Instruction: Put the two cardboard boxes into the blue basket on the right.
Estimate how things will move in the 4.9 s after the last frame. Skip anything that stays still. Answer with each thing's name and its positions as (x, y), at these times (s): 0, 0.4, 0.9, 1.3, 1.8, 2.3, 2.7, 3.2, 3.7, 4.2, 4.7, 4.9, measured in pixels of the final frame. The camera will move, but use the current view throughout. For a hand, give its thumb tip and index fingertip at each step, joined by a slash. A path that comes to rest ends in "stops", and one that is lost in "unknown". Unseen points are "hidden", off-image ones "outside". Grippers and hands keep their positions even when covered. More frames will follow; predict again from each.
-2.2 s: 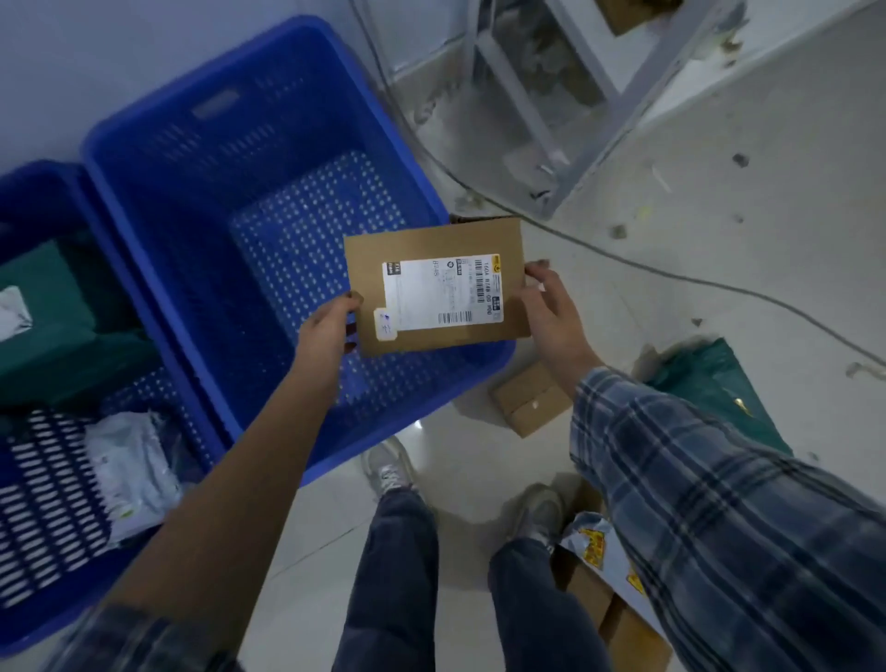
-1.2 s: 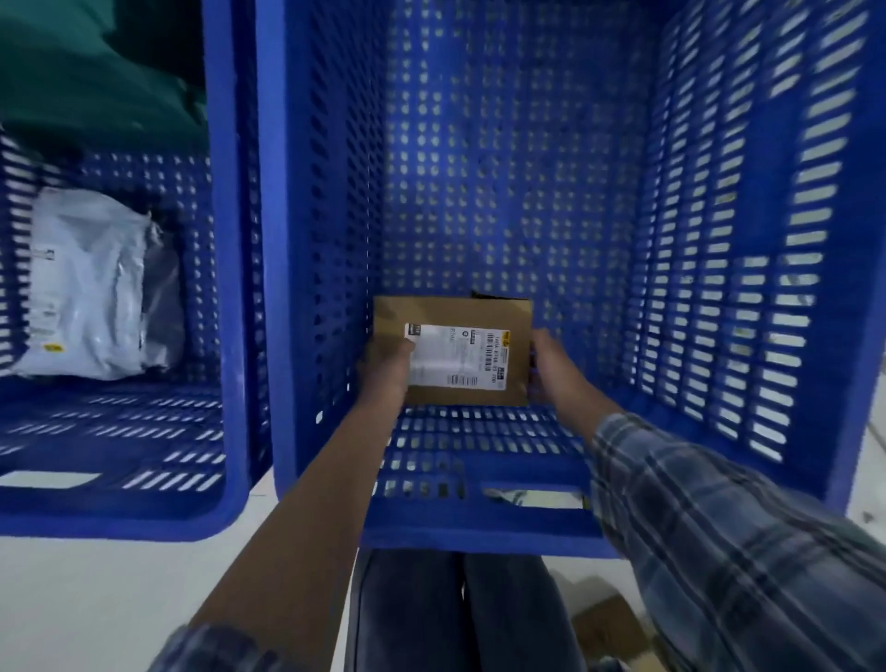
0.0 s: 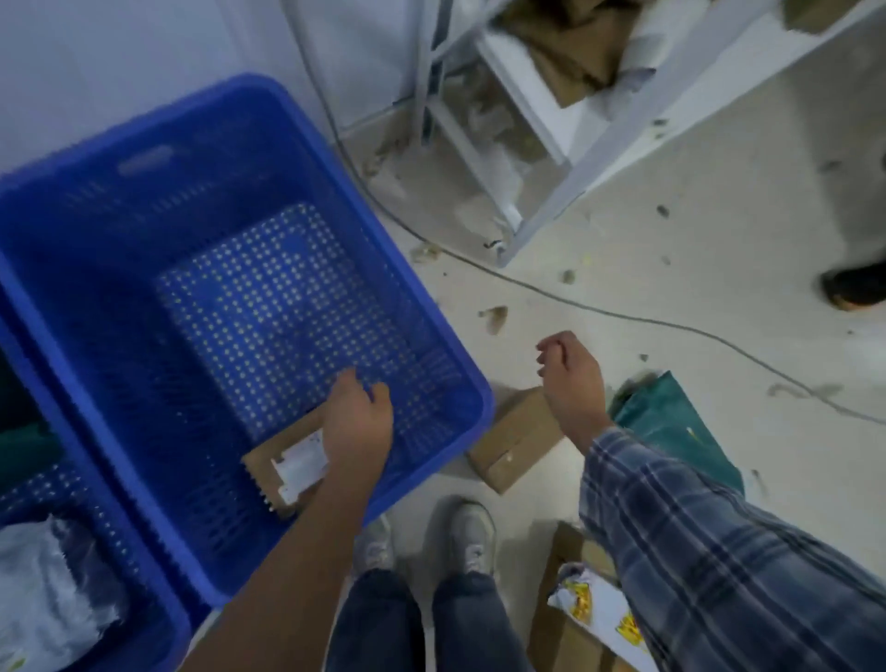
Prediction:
small cardboard box with white label: (291, 464) (291, 464) (291, 464) (291, 464) (291, 464) (291, 464) (291, 464) (291, 464) (291, 464) (291, 464) (316, 452) (306, 450)
wider cardboard box with white label: (516, 439) (516, 439) (516, 439) (517, 433) (558, 426) (639, 381) (433, 296) (248, 356) (266, 378) (272, 391) (265, 386) (265, 386)
left hand: (370, 389)/(360, 382) (521, 511)/(509, 482) (503, 477)/(478, 479) (510, 474)/(494, 475) (529, 417)/(525, 406) (585, 389)/(574, 362) (347, 334)/(350, 300) (169, 375)/(178, 372) (207, 404)/(212, 397) (231, 424)/(219, 411) (266, 461)/(279, 468) (282, 463)/(268, 469)
right hand: (551, 346)/(537, 351) (619, 462)/(622, 474) (580, 444)/(579, 424) (567, 435)/(566, 423) (622, 410)/(607, 400) (745, 357)/(714, 339) (533, 264)/(501, 245) (295, 303)/(274, 311) (302, 342)/(307, 332) (306, 365)/(306, 366) (334, 397)/(348, 405) (338, 404)/(336, 414)

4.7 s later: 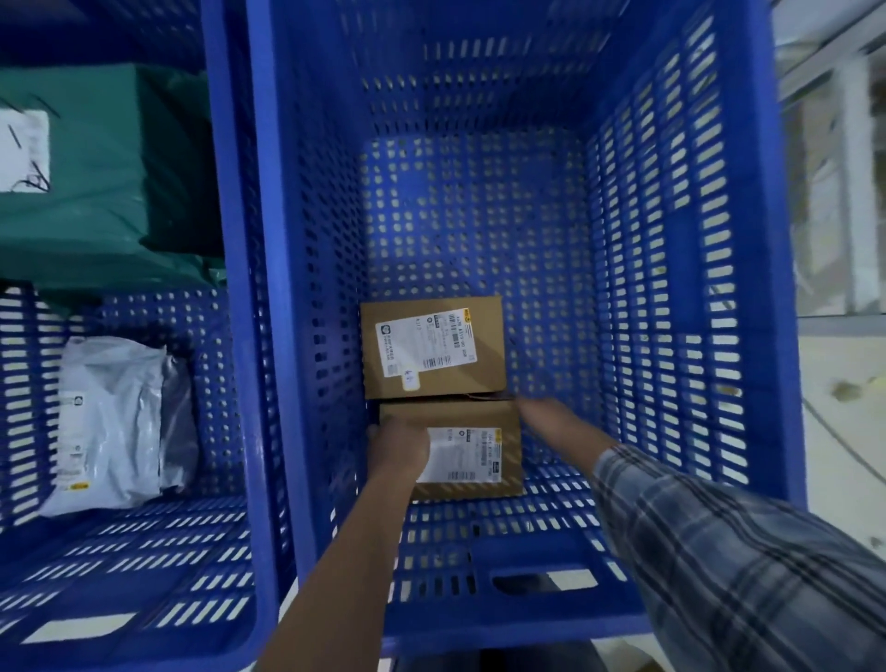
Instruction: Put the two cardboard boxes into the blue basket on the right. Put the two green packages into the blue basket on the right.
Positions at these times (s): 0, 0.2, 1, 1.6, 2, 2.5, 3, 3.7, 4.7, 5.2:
left hand: (403, 432)/(409, 443) (417, 443)/(393, 434) (471, 519)/(434, 494) outside outside outside outside outside outside outside
right hand: (509, 398)/(511, 411) (508, 407)/(506, 422) (683, 500)/(661, 511) outside outside outside outside outside outside outside

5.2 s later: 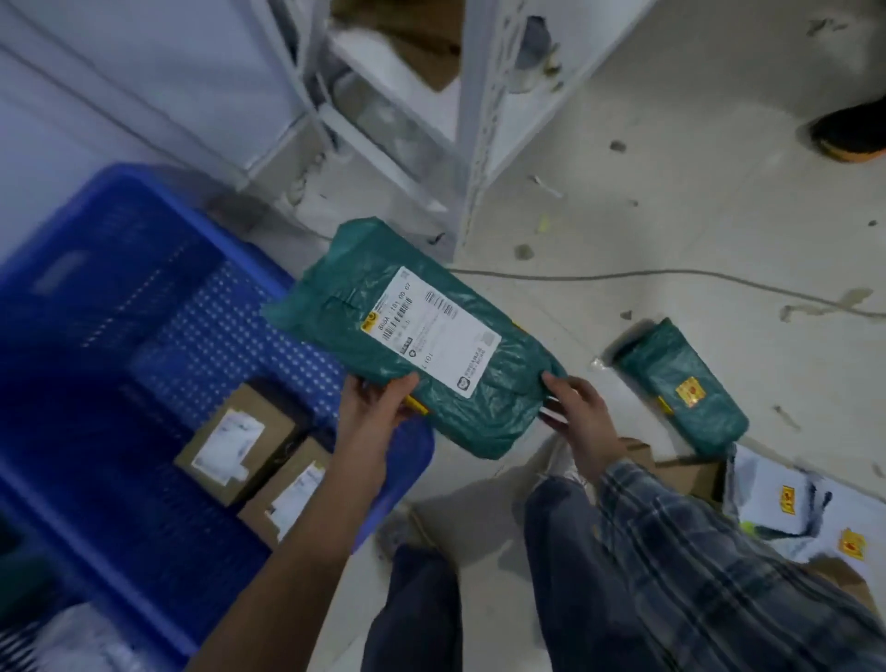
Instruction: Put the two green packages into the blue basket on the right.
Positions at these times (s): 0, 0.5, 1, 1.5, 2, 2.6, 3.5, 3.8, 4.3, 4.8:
green package with white label: (422, 337) (258, 408) (326, 404) (341, 405) (313, 394) stops
green package with fragile sticker on label: (681, 388) (681, 388) (681, 388) (681, 388) (681, 388) (681, 388) (681, 388) (681, 388) (687, 382) (707, 375)
left hand: (409, 378)/(389, 352) (212, 428)/(206, 412) (313, 419)/(302, 408) (344, 416)/(338, 411) (338, 442)/(342, 442) (431, 333)/(448, 334) (661, 366)/(643, 349) (652, 357)/(629, 328) (660, 363)/(653, 346) (687, 411)/(685, 377)
right hand: (542, 374)/(543, 378) (288, 411)/(301, 379) (357, 403)/(351, 392) (369, 416)/(366, 393) (331, 446)/(337, 453) (593, 431)/(580, 436) (752, 444)/(739, 439) (723, 427)/(711, 428) (706, 416)/(700, 433) (724, 395)/(713, 418)

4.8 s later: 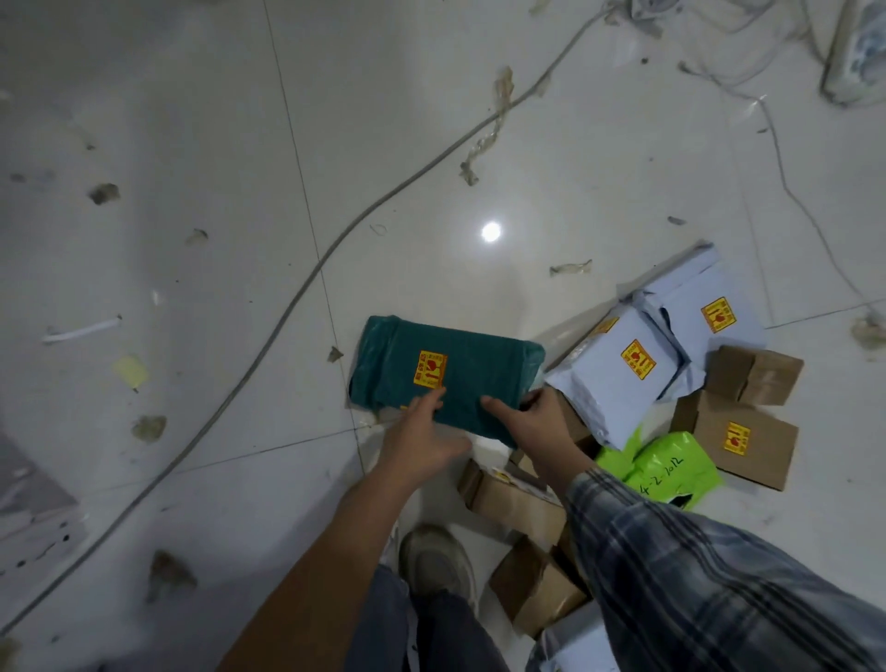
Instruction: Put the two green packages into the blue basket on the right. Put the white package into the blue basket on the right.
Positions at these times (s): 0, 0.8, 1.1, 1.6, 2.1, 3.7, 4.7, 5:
green package with fragile sticker on label: (446, 377) (323, 419) (188, 579) outside outside outside stops
long white package with fragile stickers: (574, 647) (574, 647) (574, 647) (574, 647) (574, 647) (574, 647) (574, 647) (621, 630)
left hand: (468, 438)/(439, 383) (256, 454)/(278, 417) outside/(128, 624) outside outside outside outside outside
right hand: (477, 393)/(504, 398) (409, 414)/(419, 395) (260, 624)/(272, 526) outside outside outside outside (709, 663)/(735, 610)

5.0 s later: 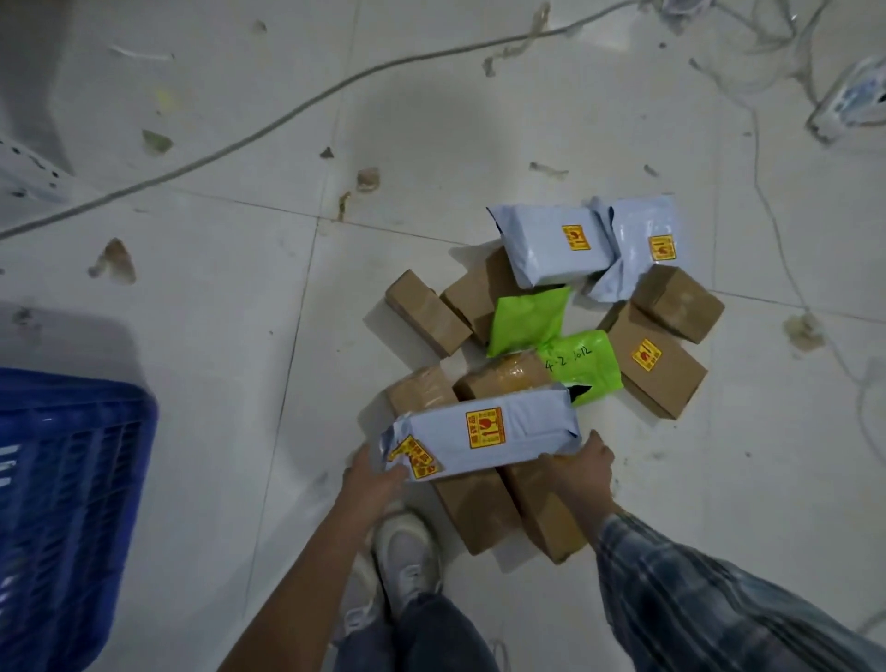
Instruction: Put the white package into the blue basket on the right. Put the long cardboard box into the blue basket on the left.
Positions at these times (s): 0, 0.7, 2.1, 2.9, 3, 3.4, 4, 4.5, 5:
long white package with fragile stickers: (480, 434) (400, 470) outside outside outside outside stops
left hand: (407, 464)/(367, 442) (321, 496)/(327, 494) outside outside outside outside outside (269, 583)/(258, 606) (458, 526)/(441, 538)
right hand: (543, 456)/(585, 437) (456, 457)/(472, 450) outside outside outside outside (282, 517)/(249, 549) outside (509, 561)/(510, 531)

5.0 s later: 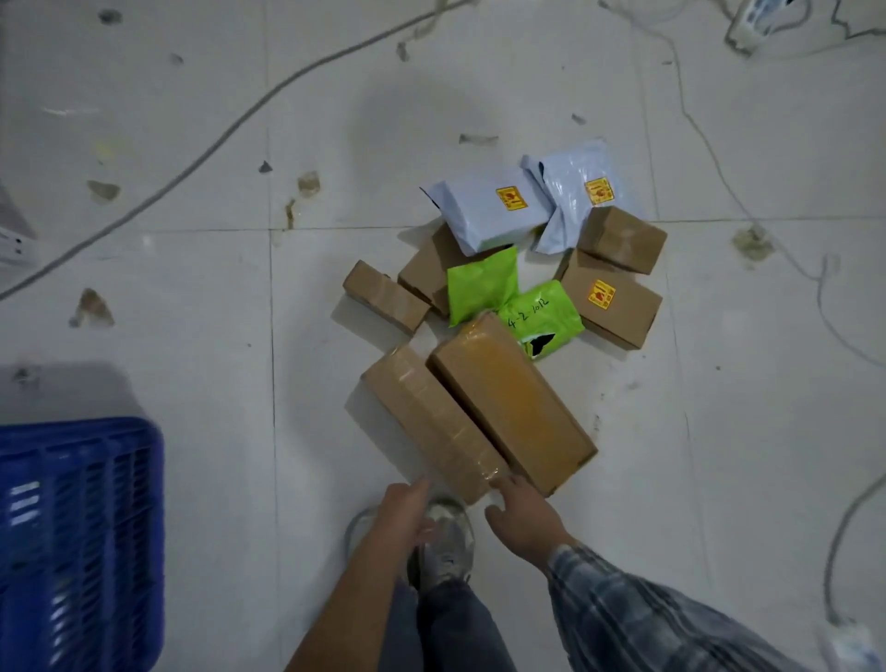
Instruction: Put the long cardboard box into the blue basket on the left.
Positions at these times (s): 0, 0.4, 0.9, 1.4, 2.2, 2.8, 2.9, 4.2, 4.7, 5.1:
long taped cardboard box: (433, 424) (423, 419) (379, 429) (390, 453) (296, 472) outside outside outside outside outside
left hand: (435, 477)/(427, 492) (434, 436)/(415, 444) (413, 432)/(389, 455) (360, 480)/(377, 471) (298, 558)/(270, 487) outside outside outside outside outside
right hand: (487, 498)/(489, 475) (460, 461)/(470, 426) (419, 468)/(418, 442) (419, 432)/(416, 440) (300, 518)/(327, 446) outside outside outside outside outside

